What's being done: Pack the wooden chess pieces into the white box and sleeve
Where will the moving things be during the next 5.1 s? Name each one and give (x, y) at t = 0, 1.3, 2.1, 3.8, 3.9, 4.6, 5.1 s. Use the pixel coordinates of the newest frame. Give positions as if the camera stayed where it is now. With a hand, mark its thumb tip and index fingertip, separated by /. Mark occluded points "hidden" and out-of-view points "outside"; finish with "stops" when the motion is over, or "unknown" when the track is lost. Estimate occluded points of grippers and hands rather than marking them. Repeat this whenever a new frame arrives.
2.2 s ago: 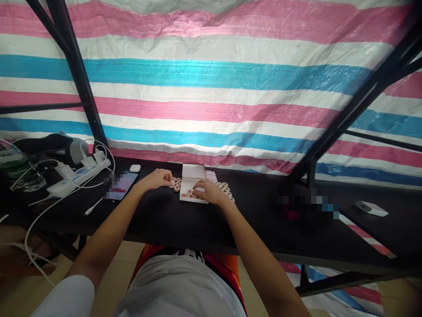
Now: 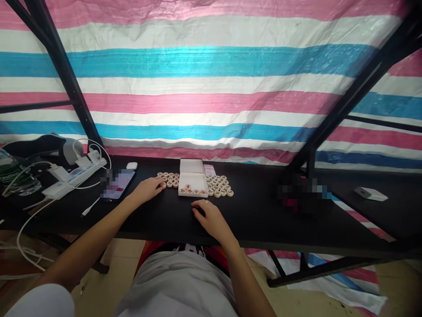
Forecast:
round wooden chess piece, red character: (188, 187) (184, 171) (158, 183) hidden hidden hidden hidden
left hand: (165, 186)/(162, 188) (185, 175)/(184, 173) (155, 188)/(159, 183) (177, 188)/(176, 190) (177, 188)/(176, 190) (185, 192)/(184, 194) (190, 192)/(194, 191)

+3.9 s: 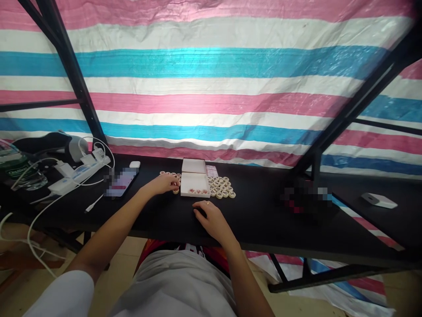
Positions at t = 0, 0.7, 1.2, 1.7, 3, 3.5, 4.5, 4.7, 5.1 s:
round wooden chess piece, red character: (192, 190) (192, 190) (193, 191) (194, 194) (170, 191) (172, 195) (170, 189) stops
left hand: (178, 188)/(178, 190) (186, 192)/(185, 194) (191, 192)/(195, 191) (193, 197)/(195, 194) (176, 187)/(174, 187) (172, 200)/(170, 201) (169, 200)/(171, 195) (169, 201)/(171, 195) (176, 206)/(180, 203)
right hand: (197, 211)/(192, 208) (197, 211)/(192, 208) (196, 211)/(192, 208) (196, 211)/(192, 208) (196, 211)/(192, 208) (197, 211)/(192, 208) (199, 197)/(193, 193) (199, 194)/(194, 192) (198, 199)/(192, 196)

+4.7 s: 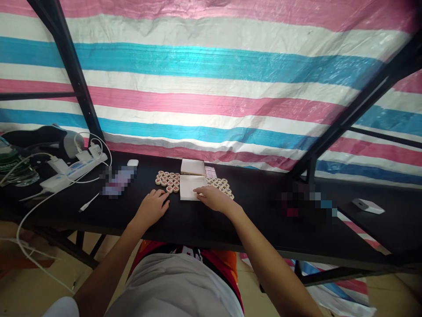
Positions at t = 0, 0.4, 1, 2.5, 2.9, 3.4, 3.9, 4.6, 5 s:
round wooden chess piece, red character: (197, 193) (196, 195) (188, 210) (163, 188) (162, 188) (162, 188) (162, 188) (162, 188) hidden
round wooden chess piece, red character: (205, 195) (205, 195) (205, 195) (203, 194) (205, 194) (185, 214) (155, 198) (155, 187) hidden
left hand: (168, 200)/(170, 194) (175, 206)/(179, 203) (184, 216)/(189, 210) (160, 196)/(163, 184) (166, 199)/(170, 190) (179, 217)/(184, 208) (158, 202)/(156, 199) (155, 188)/(152, 185) (169, 196)/(170, 171)
right hand: (198, 194)/(193, 192) (198, 200)/(191, 196) (197, 216)/(189, 209) (204, 197)/(199, 195) (203, 198)/(199, 196) (187, 211)/(186, 211) (188, 214)/(185, 212) (191, 212)/(188, 210) (196, 209)/(192, 204)

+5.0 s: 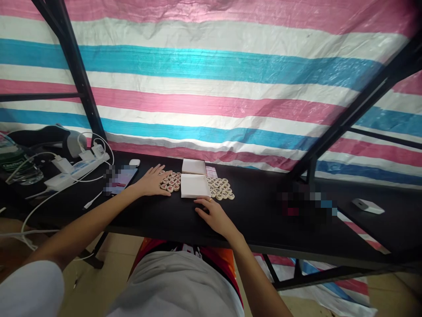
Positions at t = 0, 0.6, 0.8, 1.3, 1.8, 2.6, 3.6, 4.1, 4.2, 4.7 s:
folded paper chessboard with red lines: (211, 172) (211, 172) (211, 172) (211, 172) (211, 172) (211, 172) (235, 179) (237, 183) (237, 183) (236, 176)
right hand: (197, 209)/(193, 204) (218, 200)/(216, 183) (218, 199)/(217, 180) (212, 197)/(209, 181) (211, 196)/(208, 182) (217, 172)/(215, 176) (238, 182)/(242, 177) (241, 184)/(242, 177) (243, 183)/(242, 178) (244, 174)/(242, 171)

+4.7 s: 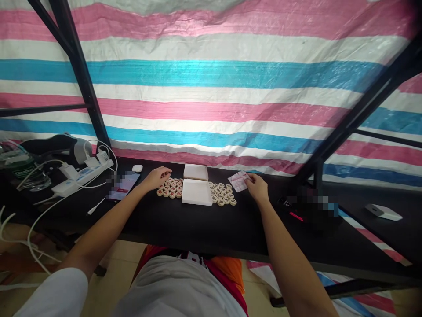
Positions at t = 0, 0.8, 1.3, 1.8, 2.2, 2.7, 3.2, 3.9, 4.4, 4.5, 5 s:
folded paper chessboard with red lines: (239, 181) (204, 184) (197, 191) (198, 188) (200, 181) (200, 182) (200, 186) (196, 194) stops
round wooden chess piece, black character: hidden hidden hidden hidden hidden hidden hidden (231, 186) (232, 186) (234, 187) (202, 186)
left hand: (169, 175)/(172, 173) (189, 170)/(194, 184) (198, 184)/(198, 184) (193, 176)/(194, 183) (195, 181)/(196, 182) (199, 187)/(203, 190) (193, 184)/(193, 173) (190, 189)/(192, 189) (196, 199)/(193, 200) (197, 200)/(194, 201) (196, 203)/(195, 202)
right hand: (247, 179)/(245, 175) (213, 187)/(208, 186) (205, 187)/(205, 181) (209, 184)/(204, 182) (206, 187)/(203, 186) (199, 190)/(196, 183) (203, 187)/(205, 176) (231, 184)/(226, 181) (232, 186)/(234, 187) (234, 186)/(236, 188) (203, 187)/(204, 188)

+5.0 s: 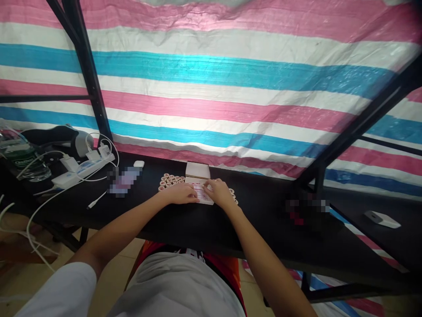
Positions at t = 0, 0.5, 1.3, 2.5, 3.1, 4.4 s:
round wooden chess piece, black character: hidden hidden (235, 191) (202, 182) stops
round wooden chess piece, black character: hidden hidden hidden hidden (227, 185) (196, 181)
right hand: (205, 185)/(206, 186) (219, 182)/(214, 180) (235, 189)/(235, 189) (203, 184)/(202, 183) (229, 184)/(227, 185) (222, 183)/(215, 182)

